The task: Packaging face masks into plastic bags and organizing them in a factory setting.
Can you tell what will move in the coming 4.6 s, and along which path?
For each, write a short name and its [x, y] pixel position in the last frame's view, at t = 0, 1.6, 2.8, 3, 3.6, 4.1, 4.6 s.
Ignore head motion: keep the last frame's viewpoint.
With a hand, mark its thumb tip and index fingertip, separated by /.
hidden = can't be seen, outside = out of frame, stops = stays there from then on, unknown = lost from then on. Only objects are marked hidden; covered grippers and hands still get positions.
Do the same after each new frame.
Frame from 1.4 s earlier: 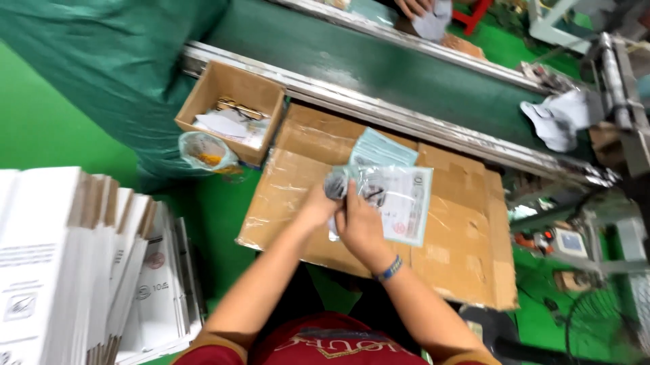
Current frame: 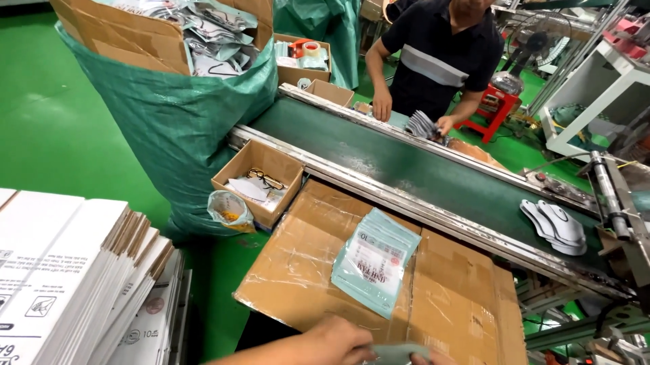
stack of white face masks: [554, 226] [554, 226] [495, 182] [489, 188] [352, 291] [342, 316] [352, 330]
left hand: [371, 360]/[362, 354] [314, 273]/[315, 258] [472, 204]/[447, 182] [467, 204]/[450, 181] [335, 323]/[336, 261] [335, 343]/[336, 299] outside/[345, 313]
right hand: [411, 360]/[400, 353] [221, 202]/[269, 172] [471, 213]/[476, 208] [492, 211]/[499, 208] [353, 326]/[351, 293] [332, 346]/[350, 317] [348, 340]/[345, 329]

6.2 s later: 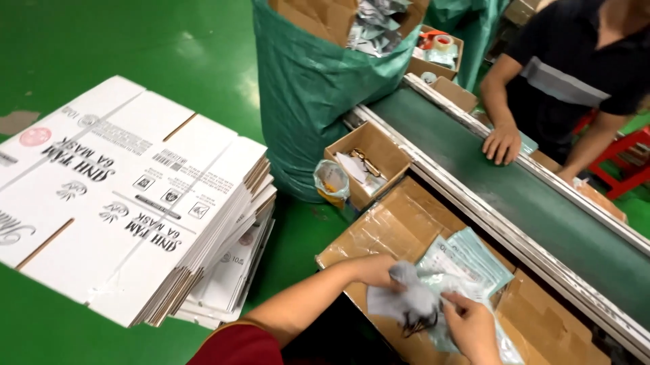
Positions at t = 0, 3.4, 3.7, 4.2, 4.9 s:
stack of white face masks: [408, 298] hidden [456, 57] hidden hidden
teal printed plastic mask bag: [462, 316] [472, 364] [444, 58] hidden hidden
left hand: [402, 296]/[401, 285] [445, 353]/[444, 352] [416, 87]/[414, 97] [401, 253]/[402, 231] [381, 222]/[400, 223]

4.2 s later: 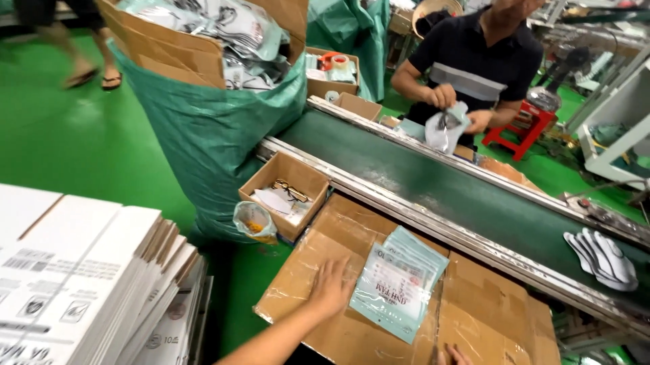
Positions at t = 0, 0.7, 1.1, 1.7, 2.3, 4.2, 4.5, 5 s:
stack of white face masks: [602, 259] [602, 259] [602, 259] [602, 259] [503, 223] [394, 356] outside [322, 320]
left hand: [351, 280]/[345, 257] [317, 260]/[336, 254] [318, 257]/[341, 252] [346, 295]/[351, 281] [427, 254]/[419, 241] [386, 363]/[392, 329] outside/[408, 351] [309, 324]/[314, 339]

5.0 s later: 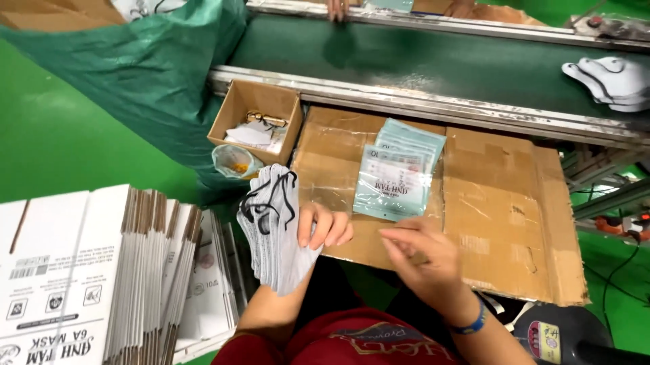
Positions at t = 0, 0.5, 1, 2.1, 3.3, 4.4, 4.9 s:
stack of white face masks: [276, 229] [291, 216] [307, 216] [284, 205] [374, 217] [379, 247] [365, 291]
left hand: [288, 234]/[299, 245] [293, 212]/[305, 233] [312, 210]/[316, 214] [298, 213]/[308, 226] [354, 235]/[361, 209] [381, 273]/[385, 248] [403, 273]/[417, 247]
right hand: [389, 240]/[388, 229] [355, 233]/[353, 221] [355, 221]/[355, 213] [381, 233]/[374, 233] [383, 273]/[367, 217] [390, 270]/[383, 255] [412, 231]/[412, 227]

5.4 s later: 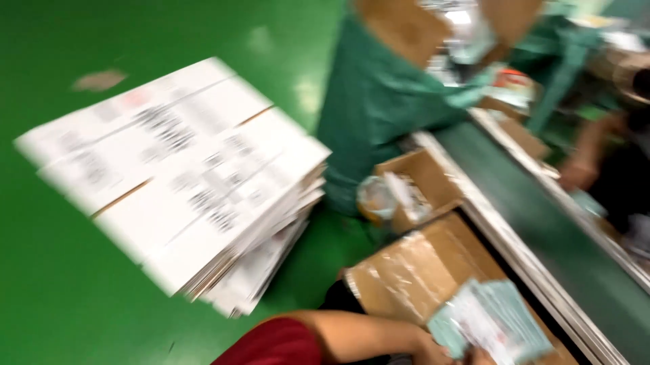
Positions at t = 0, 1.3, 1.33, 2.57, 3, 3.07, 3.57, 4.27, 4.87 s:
teal printed plastic mask bag: [477, 326] [486, 342] [487, 343] hidden hidden outside outside hidden hidden
left hand: outside outside/[441, 359] outside/[440, 361] unknown
right hand: [456, 364]/[465, 355] [480, 341]/[475, 331] [483, 342]/[478, 334] unknown

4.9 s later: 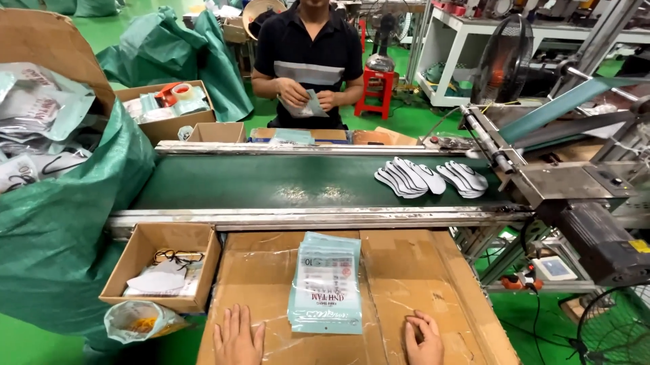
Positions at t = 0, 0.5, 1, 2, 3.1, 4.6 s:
stack of white face masks: [408, 177] [408, 177] [400, 177] [337, 215] [330, 339] [299, 359]
teal printed plastic mask bag: [327, 292] [327, 292] [327, 292] [327, 292] [327, 292] [325, 334]
left hand: [262, 326]/[244, 306] [262, 329]/[247, 310] [260, 325]/[246, 306] [341, 238]/[334, 209] outside/[308, 333] [294, 361]/[297, 347]
right hand: [409, 324]/[410, 319] [409, 302]/[415, 293] [406, 183]/[419, 184] [361, 227]/[356, 213] outside/[321, 356] [330, 326]/[322, 323]

